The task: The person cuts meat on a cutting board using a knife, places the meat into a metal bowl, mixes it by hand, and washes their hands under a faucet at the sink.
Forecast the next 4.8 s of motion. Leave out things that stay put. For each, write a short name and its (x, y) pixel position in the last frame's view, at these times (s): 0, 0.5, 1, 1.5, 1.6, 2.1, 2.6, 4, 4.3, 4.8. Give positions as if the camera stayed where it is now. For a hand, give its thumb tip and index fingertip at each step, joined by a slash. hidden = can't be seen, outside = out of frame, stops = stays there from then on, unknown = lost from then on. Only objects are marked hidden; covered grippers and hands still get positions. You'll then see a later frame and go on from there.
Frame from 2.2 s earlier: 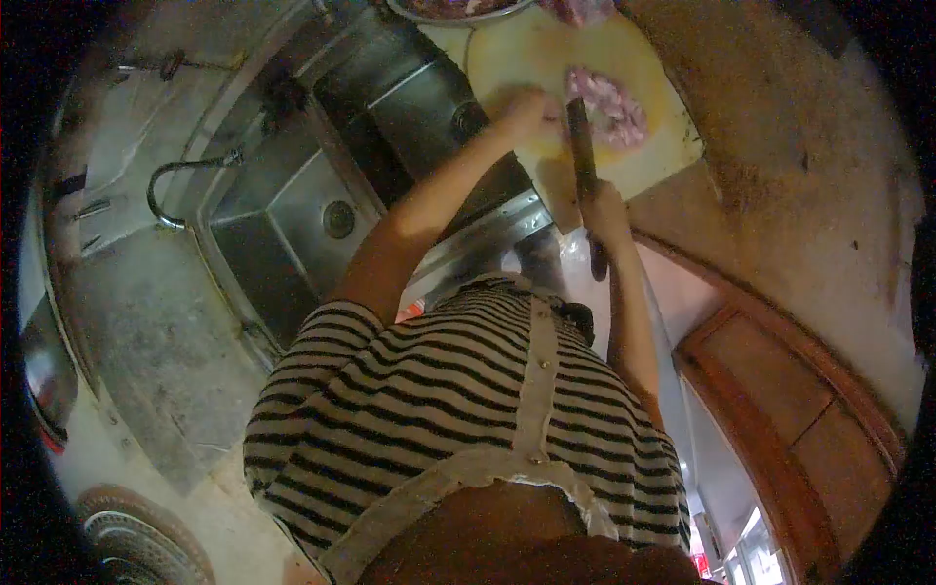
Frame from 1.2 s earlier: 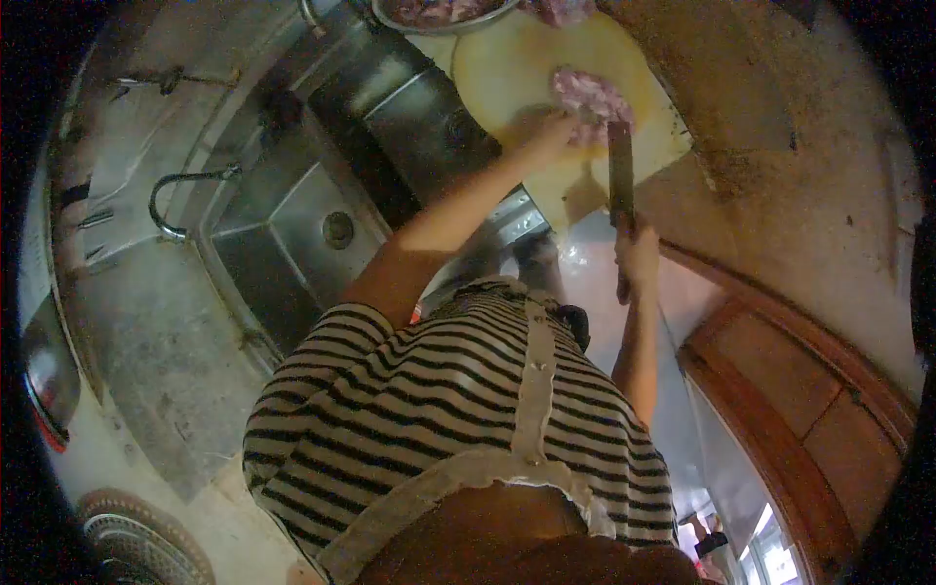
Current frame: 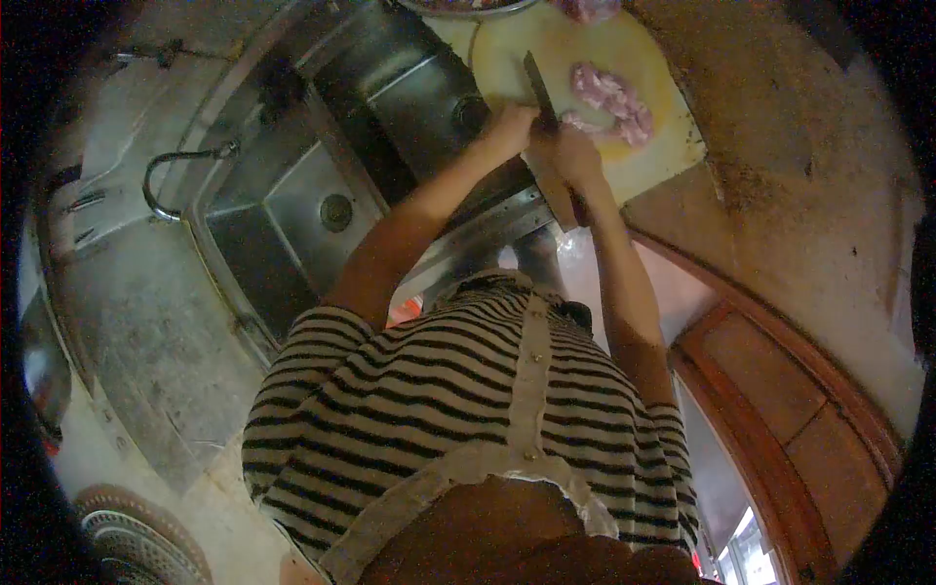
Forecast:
steel cleaver: (543, 99) (601, 161) (582, 147) (561, 135) (553, 94) (588, 147) (591, 131) (586, 125) (585, 147) (640, 184)
left hand: (535, 124)/(535, 115) (563, 124)/(568, 109) (525, 121)/(518, 112) (540, 123)/(540, 111) (535, 121)/(538, 108) (548, 100)/(548, 84) (573, 129)/(576, 109) (569, 134)/(572, 120) (554, 130)/(557, 114) outside
right hand: (552, 140)/(559, 139) (604, 200)/(608, 202) (586, 184)/(590, 189) (569, 178)/(576, 178) (557, 137)/(565, 135) (584, 191)/(588, 196) (589, 169)/(594, 165) (585, 173)/(588, 165) (585, 190)/(593, 187) (635, 223)/(632, 234)

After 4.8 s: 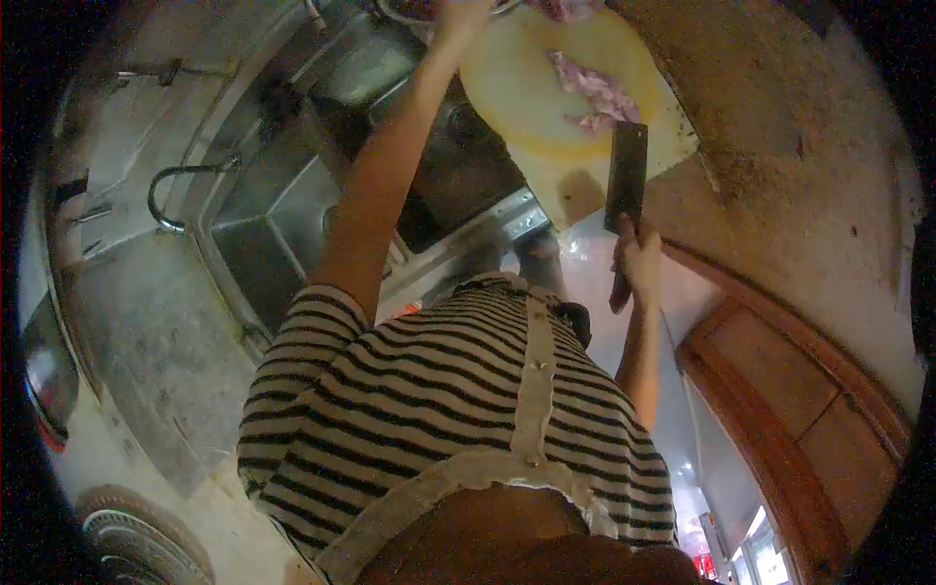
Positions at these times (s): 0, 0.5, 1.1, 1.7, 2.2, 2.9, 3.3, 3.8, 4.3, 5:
steel cleaver: (627, 178) (626, 184) (574, 151) (561, 134) (595, 160) (585, 160) (624, 159) (627, 169) (566, 158) (593, 149)
left hand: outside (587, 130)/(589, 114) (534, 127)/(530, 112) (528, 124)/(531, 114) (567, 140)/(568, 125) (553, 123)/(552, 110) outside (570, 131)/(561, 124) (542, 135)/(544, 122) (558, 122)/(556, 115)
right hand: (623, 218)/(622, 230) (624, 220)/(622, 238) (583, 198)/(589, 201) (569, 182)/(572, 177) (593, 208)/(597, 204) (583, 191)/(590, 195) (617, 197)/(615, 217) (627, 204)/(628, 213) (577, 204)/(582, 203) (594, 190)/(599, 197)

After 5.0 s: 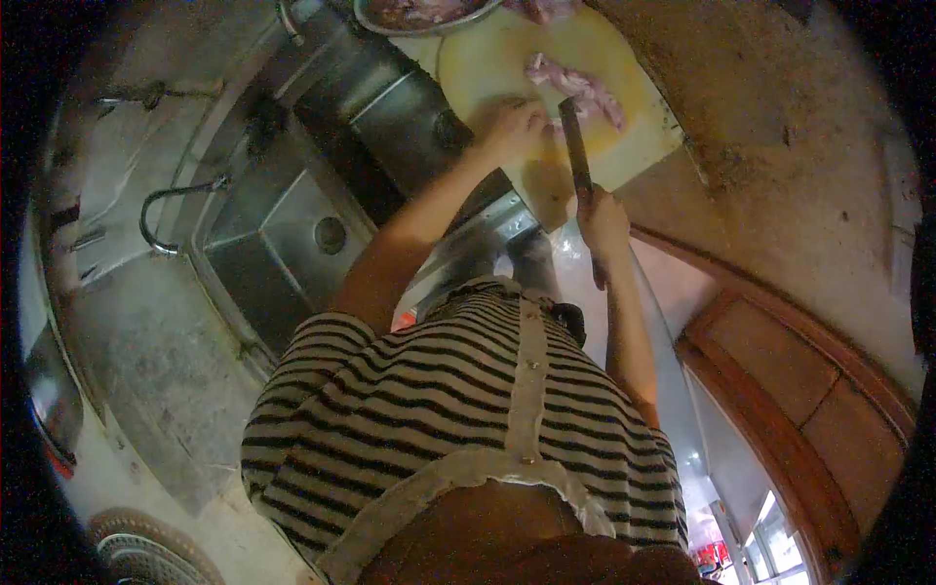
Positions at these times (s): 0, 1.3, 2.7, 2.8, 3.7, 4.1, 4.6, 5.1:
steel cleaver: (576, 149) (591, 155) (572, 141) (580, 139) (550, 82) (584, 150) (575, 130) (603, 161)
left hand: (541, 124)/(538, 117) (546, 133)/(543, 117) (533, 131)/(531, 112) (543, 129)/(541, 106) (544, 113)/(547, 101) (555, 129)/(550, 117) (564, 152)/(565, 136) (525, 126)/(521, 113)
right hand: (580, 190)/(585, 196) (598, 203)/(606, 197) (585, 182)/(590, 184) (589, 180)/(594, 182) (569, 122)/(573, 122) (593, 187)/(596, 190) (590, 170)/(594, 170) (603, 197)/(602, 205)

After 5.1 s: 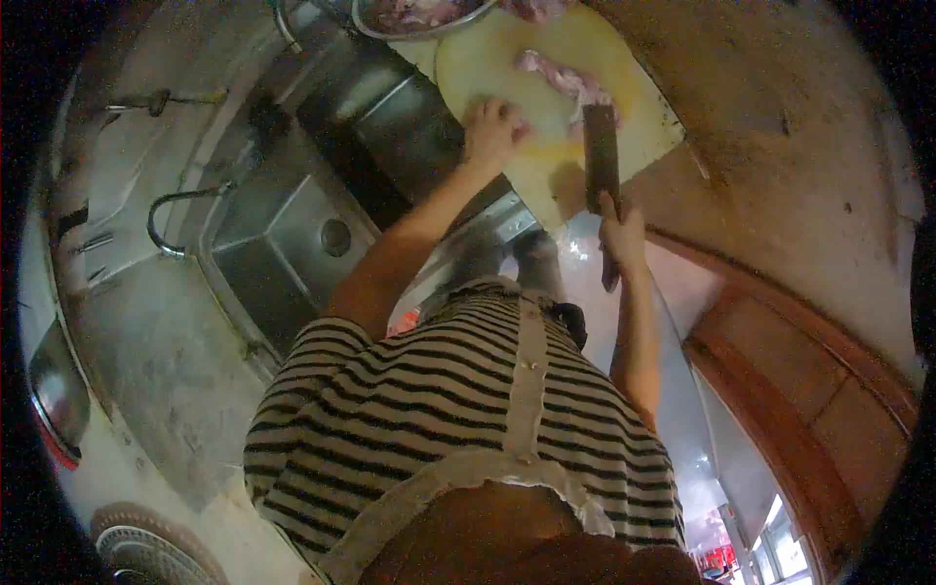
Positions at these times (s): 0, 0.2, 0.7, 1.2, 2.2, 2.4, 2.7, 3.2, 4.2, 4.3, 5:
steel cleaver: (601, 159) (611, 175) (630, 182) (631, 186) hidden hidden hidden (623, 189) (587, 159) (561, 147) (536, 136)
long strip of raw meat: (572, 83) (572, 83) (572, 83) (587, 93) hidden hidden hidden (585, 54) (561, 66) (558, 63) (551, 61)
left hand: (523, 126)/(518, 113) (528, 126)/(520, 111) (488, 5)/(484, 6) (568, 79)/(574, 59) unknown
right hand: (601, 195)/(601, 204) (610, 209)/(613, 226) (627, 217)/(623, 232) (632, 221)/(627, 244) unknown

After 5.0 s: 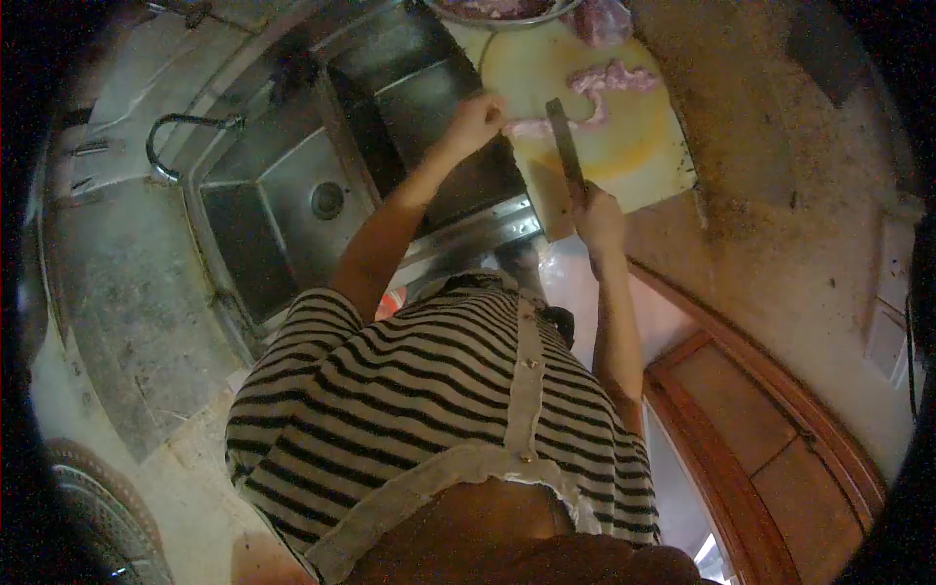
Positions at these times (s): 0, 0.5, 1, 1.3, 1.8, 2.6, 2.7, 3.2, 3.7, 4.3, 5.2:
steel cleaver: (566, 149) (536, 114) (577, 146) (571, 155) (554, 100) (613, 156) (610, 154) (565, 85) (639, 167) (581, 140) (561, 110)
left hand: (506, 118)/(506, 110) (523, 129)/(524, 123) (532, 112)/(531, 103) (553, 136)/(553, 122) (541, 115)/(537, 105) (569, 126)/(564, 114) (583, 135)/(579, 121) (567, 133)/(564, 125) (588, 124)/(587, 113) (545, 123)/(549, 112) (549, 132)/(546, 121)
right hand: (577, 196)/(583, 190) (543, 148)/(547, 141) (576, 193)/(584, 189) (585, 189)/(592, 195) (558, 135)/(566, 125) (616, 195)/(619, 197) (622, 193)/(627, 191) (581, 131)/(588, 125) (642, 212)/(646, 206) (613, 186)/(612, 176) (580, 142)/(585, 141)

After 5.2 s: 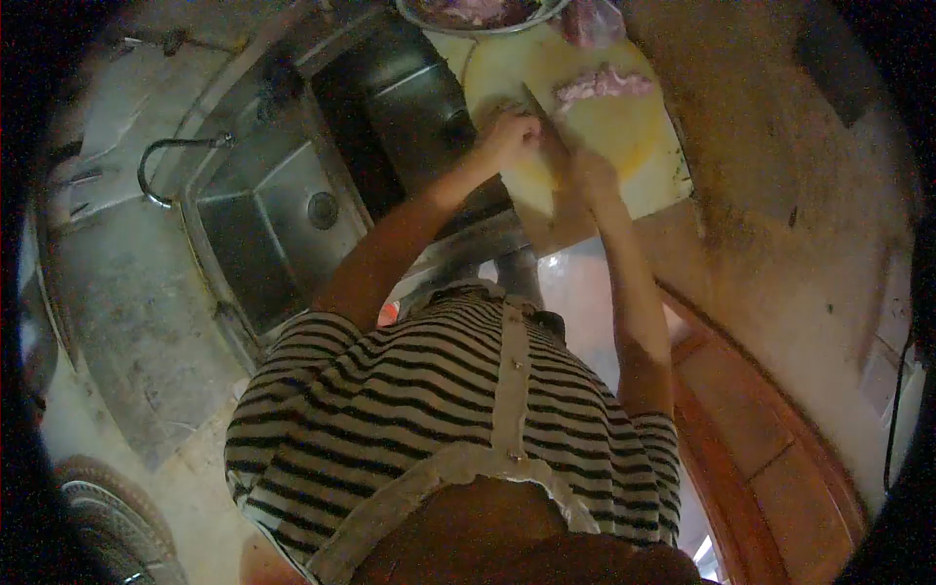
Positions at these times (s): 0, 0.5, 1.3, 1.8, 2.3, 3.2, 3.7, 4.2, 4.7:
steel cleaver: (546, 121) (603, 141) (537, 89) (610, 203) (627, 221) (627, 221) (631, 221) (573, 166) (541, 152)
left hand: (534, 144)/(531, 132) (555, 137)/(552, 131) (532, 130)/(534, 117) (542, 141)/(538, 125) outside (494, 43)/(489, 33) (565, 111)/(555, 104) (495, 133)/(492, 128) (518, 141)/(516, 132)
right hand: (565, 156)/(571, 153) (627, 188)/(631, 179) (548, 124)/(552, 105) (605, 236)/(605, 256) (621, 251)/(613, 271) (621, 253)/(613, 270) (624, 255)/(617, 273) (585, 208)/(594, 215) (555, 188)/(561, 182)

